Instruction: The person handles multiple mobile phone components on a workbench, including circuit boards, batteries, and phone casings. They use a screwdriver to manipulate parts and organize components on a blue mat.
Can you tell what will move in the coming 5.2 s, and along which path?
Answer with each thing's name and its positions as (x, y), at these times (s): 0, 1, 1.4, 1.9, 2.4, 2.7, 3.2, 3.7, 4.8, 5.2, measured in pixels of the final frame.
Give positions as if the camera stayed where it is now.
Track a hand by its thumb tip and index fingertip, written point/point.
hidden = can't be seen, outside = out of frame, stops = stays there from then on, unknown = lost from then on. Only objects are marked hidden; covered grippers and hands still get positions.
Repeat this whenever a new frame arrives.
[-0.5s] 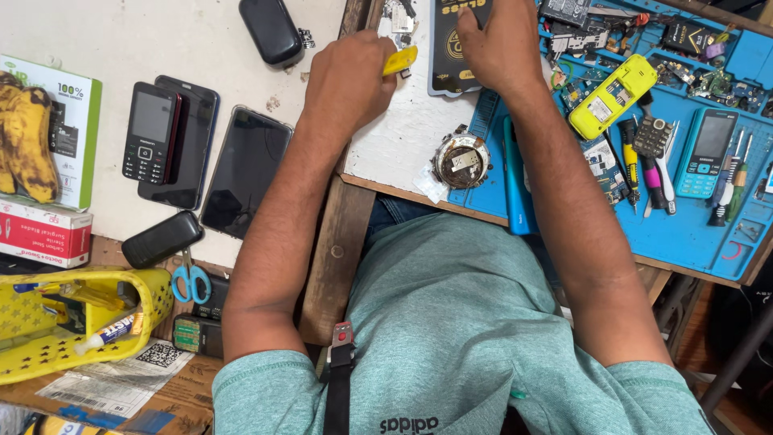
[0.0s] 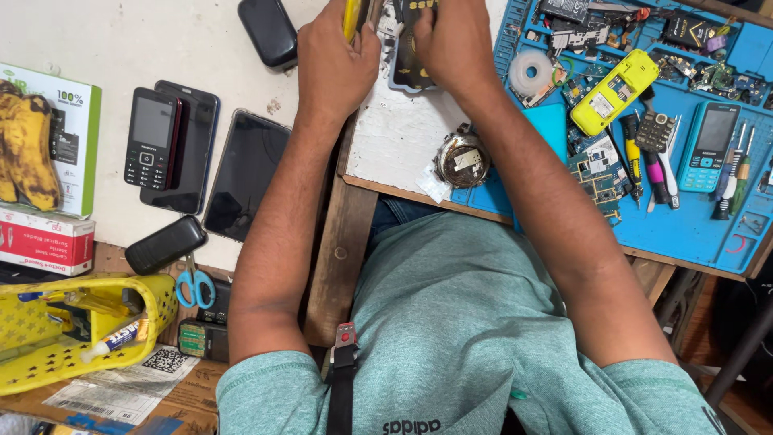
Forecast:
yellow utility knife: (351, 17) (355, 15) (353, 15) (335, 10) (308, 3) (298, 12) (305, 20) (334, 13) (386, 14) (354, 11)
left hand: (367, 25)/(362, 14) (372, 20)/(363, 6) (370, 23)/(365, 8) (355, 4)/(350, 19) outside/(341, 15) outside/(331, 16) outside/(325, 9) (354, 1)/(339, 3) (382, 22)/outside (370, 3)/(357, 4)
right hand: (425, 10)/outside outside (413, 1)/outside (414, 2)/outside (415, 1)/outside (407, 3)/outside (408, 8)/outside (412, 2)/outside stops

